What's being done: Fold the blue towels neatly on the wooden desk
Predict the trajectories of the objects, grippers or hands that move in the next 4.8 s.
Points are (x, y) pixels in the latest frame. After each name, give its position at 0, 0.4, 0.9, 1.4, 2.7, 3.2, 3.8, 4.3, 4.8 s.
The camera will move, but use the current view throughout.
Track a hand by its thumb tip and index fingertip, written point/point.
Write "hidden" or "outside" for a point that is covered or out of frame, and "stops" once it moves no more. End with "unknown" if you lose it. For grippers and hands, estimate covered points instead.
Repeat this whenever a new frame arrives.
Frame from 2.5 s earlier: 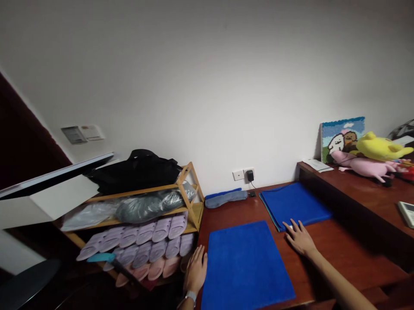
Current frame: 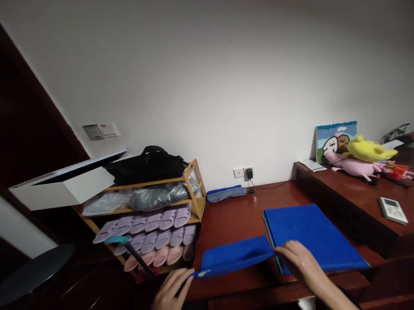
royal blue towel: (234, 257) (279, 270) (301, 198) (308, 230) (305, 235) (296, 226) (306, 228) (290, 199) (285, 193)
right hand: (283, 257)/(273, 251) (333, 235)/(323, 228) (333, 168)/(330, 169) (348, 240)/(346, 241) (320, 207)/(317, 205) (313, 203)/(312, 202) (288, 233)/(287, 222) (281, 201)/(281, 195) (278, 195)/(278, 192)

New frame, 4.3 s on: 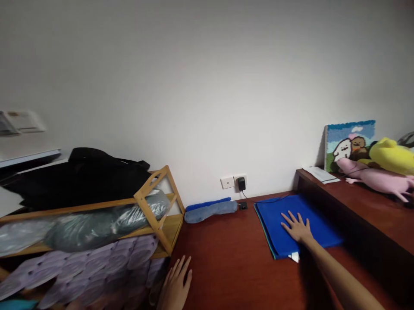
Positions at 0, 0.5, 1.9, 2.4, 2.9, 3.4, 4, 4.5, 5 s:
royal blue towel: (296, 224) (288, 215) (297, 221) stops
gray-blue towel: (211, 211) (211, 211) outside outside outside outside outside hidden hidden
left hand: (189, 271)/(190, 257) (189, 273)/(191, 258) outside/(242, 305) outside outside outside/(213, 302) outside outside outside
right hand: (282, 223)/(282, 213) (278, 214)/(278, 209) outside outside outside outside outside/(356, 289) outside outside

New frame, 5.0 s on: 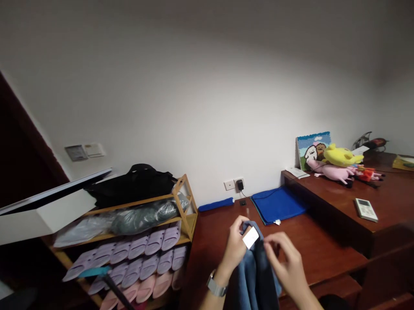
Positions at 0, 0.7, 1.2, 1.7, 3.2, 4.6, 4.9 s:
gray-blue towel: (254, 276) (257, 270) (250, 258) (268, 262) (256, 263) (259, 267) (257, 267)
left hand: (257, 225)/(253, 228) (218, 214)/(214, 220) (166, 242)/(162, 244) (190, 225)/(184, 230) (195, 284)/(198, 284) (207, 253)/(206, 244) (208, 253)/(207, 244)
right hand: (265, 241)/(263, 237) (287, 245)/(287, 253) (353, 247)/(351, 243) (330, 205)/(330, 208) (314, 242)/(311, 242) (293, 231)/(291, 223) (264, 236)/(262, 227)

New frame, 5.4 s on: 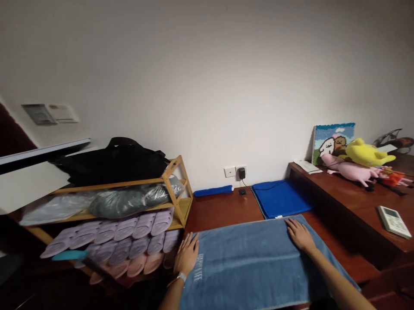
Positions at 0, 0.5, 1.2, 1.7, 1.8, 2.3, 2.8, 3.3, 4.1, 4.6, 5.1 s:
gray-blue towel: (254, 263) (252, 262) (253, 264) (255, 266) (254, 264) (254, 264) (254, 264) (254, 264) (254, 264) (253, 249) (253, 252)
left hand: (197, 242)/(198, 234) (195, 241)/(199, 233) (195, 242)/(197, 234) (200, 247)/(202, 237) (206, 257)/(209, 244) (199, 264)/(202, 252) (194, 273)/(197, 259) (184, 259)/(188, 251) (196, 240)/(196, 232) (265, 243)/(266, 240) (349, 282)/(346, 274)
right hand: (288, 229)/(285, 221) (293, 227)/(292, 219) (295, 226)/(296, 218) (286, 229)/(286, 218) (273, 239)/(270, 226) (299, 243)/(296, 232) (312, 258)/(306, 244) (310, 241)/(306, 231) (294, 224)/(294, 216) (301, 214)/(298, 212) (300, 217)/(298, 217)

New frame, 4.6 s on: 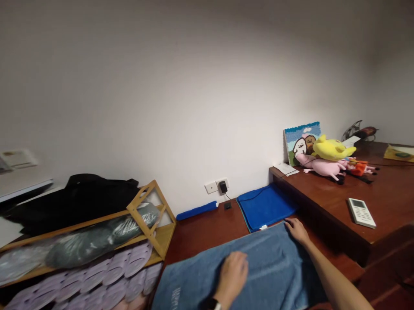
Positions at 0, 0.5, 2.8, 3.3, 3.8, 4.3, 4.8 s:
gray-blue towel: (239, 271) (237, 275) outside outside outside outside (209, 297)
left hand: (245, 263)/(248, 259) (333, 293)/(330, 283) unknown
right hand: (286, 221)/(283, 219) (285, 225)/(285, 224) (146, 276)/(154, 271) (178, 244)/(186, 235) (222, 247)/(225, 227) (272, 277)/(273, 260) (228, 212)/(231, 210)

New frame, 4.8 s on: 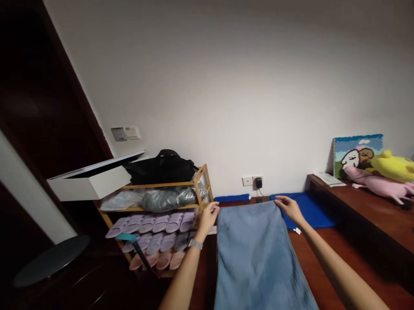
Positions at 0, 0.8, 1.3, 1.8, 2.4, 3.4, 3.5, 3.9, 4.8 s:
gray-blue towel: (257, 258) (250, 266) (251, 262) (252, 269) (250, 264) stops
left hand: (220, 206)/(221, 206) (242, 281)/(241, 276) (236, 270)/(234, 255) (237, 288)/(237, 269) (258, 278)/(257, 260) (230, 292)/(231, 274) (232, 288)/(233, 271) (253, 285)/(250, 267) (248, 276)/(243, 258)
right hand: (275, 200)/(274, 199) (273, 256)/(268, 244) (272, 262)/(273, 248) (281, 294)/(280, 274) (280, 277)/(281, 261) (284, 292)/(282, 274) (281, 287)/(280, 270) (275, 286)/(273, 268) (278, 275)/(279, 260)

